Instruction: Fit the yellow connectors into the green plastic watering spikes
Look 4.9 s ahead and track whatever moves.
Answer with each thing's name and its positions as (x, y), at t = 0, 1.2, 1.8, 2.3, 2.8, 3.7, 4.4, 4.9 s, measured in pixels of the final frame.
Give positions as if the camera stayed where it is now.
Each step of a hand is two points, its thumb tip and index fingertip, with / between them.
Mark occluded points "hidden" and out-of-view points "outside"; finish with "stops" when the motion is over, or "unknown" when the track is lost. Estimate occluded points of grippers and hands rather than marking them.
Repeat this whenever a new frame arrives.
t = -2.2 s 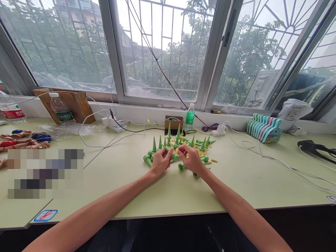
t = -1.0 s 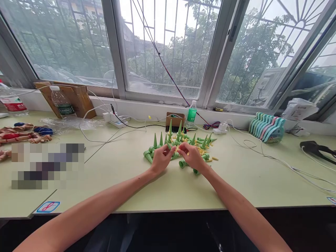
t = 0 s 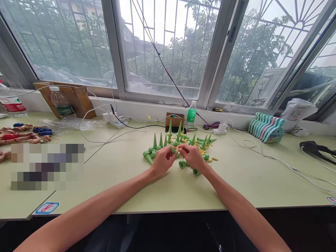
left hand: (177, 153)/(176, 153) (177, 153)/(179, 149) (175, 148)/(176, 146) (176, 148)/(176, 142) (178, 151)/(176, 146) (179, 151)/(176, 148) (179, 151)/(175, 147) (179, 153)/(175, 150)
right hand: (180, 150)/(177, 150) (180, 148)/(182, 155) (182, 146)/(185, 154) (181, 147)/(185, 153) (182, 147)/(185, 153) (182, 147)/(186, 153) stops

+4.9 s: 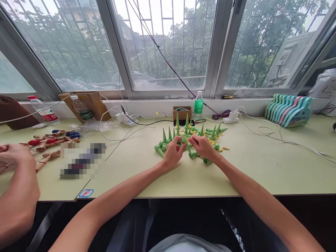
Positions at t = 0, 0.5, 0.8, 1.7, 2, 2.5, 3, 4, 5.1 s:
green plastic watering spike: (186, 142) (185, 142) (184, 143) (185, 141) (186, 141) (184, 140) (186, 134) (185, 142) (185, 140)

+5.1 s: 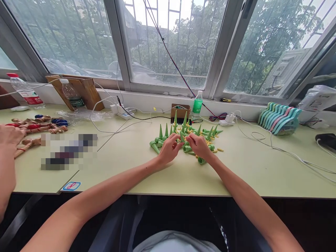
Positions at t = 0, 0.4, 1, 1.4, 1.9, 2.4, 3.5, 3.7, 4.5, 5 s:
left hand: (184, 143)/(183, 142) (184, 143)/(183, 141) (183, 142)/(183, 141) (184, 143)/(185, 140) (179, 136)/(178, 135) (181, 138)/(180, 137) (179, 136)/(178, 135) (178, 134)/(177, 139) (178, 134)/(179, 140) (182, 141)/(183, 138)

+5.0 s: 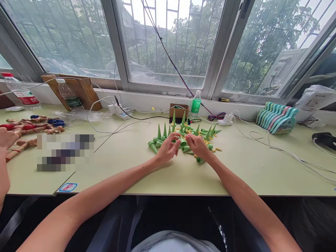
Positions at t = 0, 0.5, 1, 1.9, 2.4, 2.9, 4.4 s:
left hand: (181, 141)/(181, 138) (183, 145)/(182, 136) (180, 142)/(181, 135) (176, 135)/(178, 137) (179, 137)/(178, 138) (180, 137)/(179, 138) (182, 142)/(179, 137)

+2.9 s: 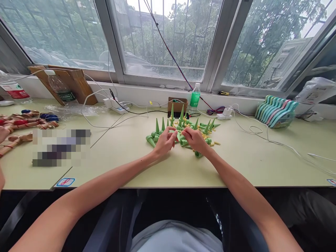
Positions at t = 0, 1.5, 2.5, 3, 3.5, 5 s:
left hand: (178, 132)/(177, 132) (180, 136)/(177, 131) (182, 137)/(178, 132) (181, 137)/(178, 132) (181, 138)/(177, 132) (179, 135)/(176, 129)

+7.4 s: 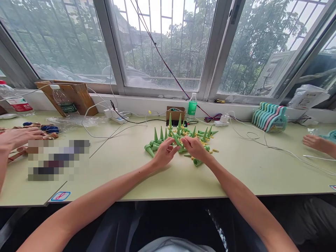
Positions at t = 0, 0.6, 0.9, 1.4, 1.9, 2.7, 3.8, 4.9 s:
left hand: (180, 146)/(179, 147) (179, 146)/(179, 145) (178, 146)/(179, 144) (178, 145)/(179, 143) (178, 145)/(177, 142) (175, 138)/(177, 142) (180, 146)/(176, 141) (178, 143)/(174, 142)
right hand: (182, 139)/(189, 146) (182, 139)/(189, 146) (181, 140)/(188, 146) (180, 142)/(185, 147) (181, 140)/(185, 146) (180, 141)/(183, 147) (180, 141)/(187, 147) (179, 142)/(180, 147)

